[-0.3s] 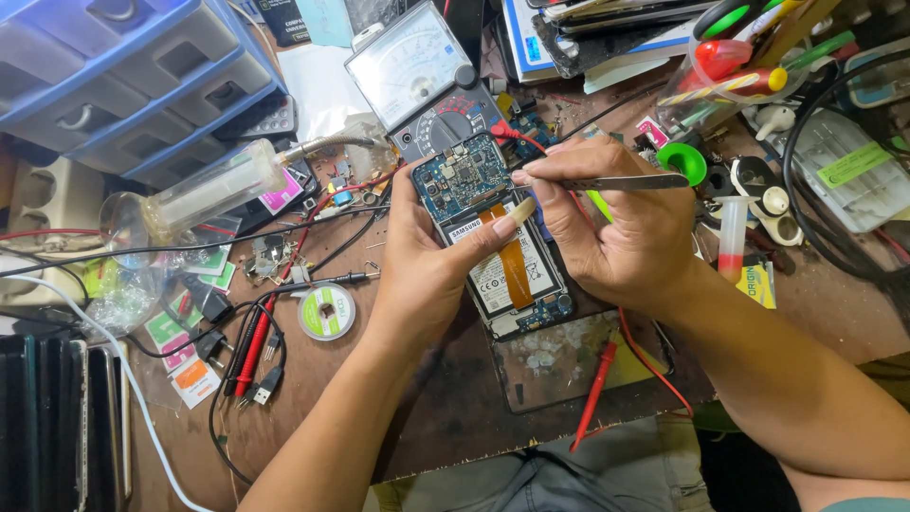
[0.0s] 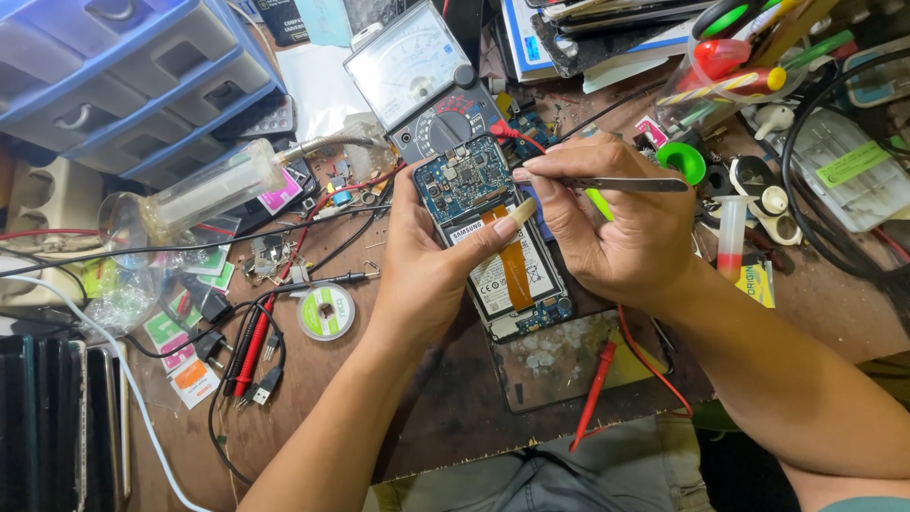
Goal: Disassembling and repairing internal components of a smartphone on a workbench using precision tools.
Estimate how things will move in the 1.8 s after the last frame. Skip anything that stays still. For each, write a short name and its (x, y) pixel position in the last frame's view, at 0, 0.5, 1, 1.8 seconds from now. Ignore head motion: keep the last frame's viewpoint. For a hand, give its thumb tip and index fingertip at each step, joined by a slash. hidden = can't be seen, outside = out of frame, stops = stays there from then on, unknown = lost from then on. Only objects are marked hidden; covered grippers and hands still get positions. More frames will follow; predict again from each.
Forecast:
metal tweezers: (604, 183) (585, 199) (614, 135) (601, 129)
left hand: (510, 223)/(459, 164) (515, 221)/(461, 165) (511, 216)/(453, 163) (511, 213)/(446, 136)
right hand: (542, 176)/(537, 163) (542, 188)/(532, 175) (547, 153)/(538, 147) (547, 140)/(541, 139)

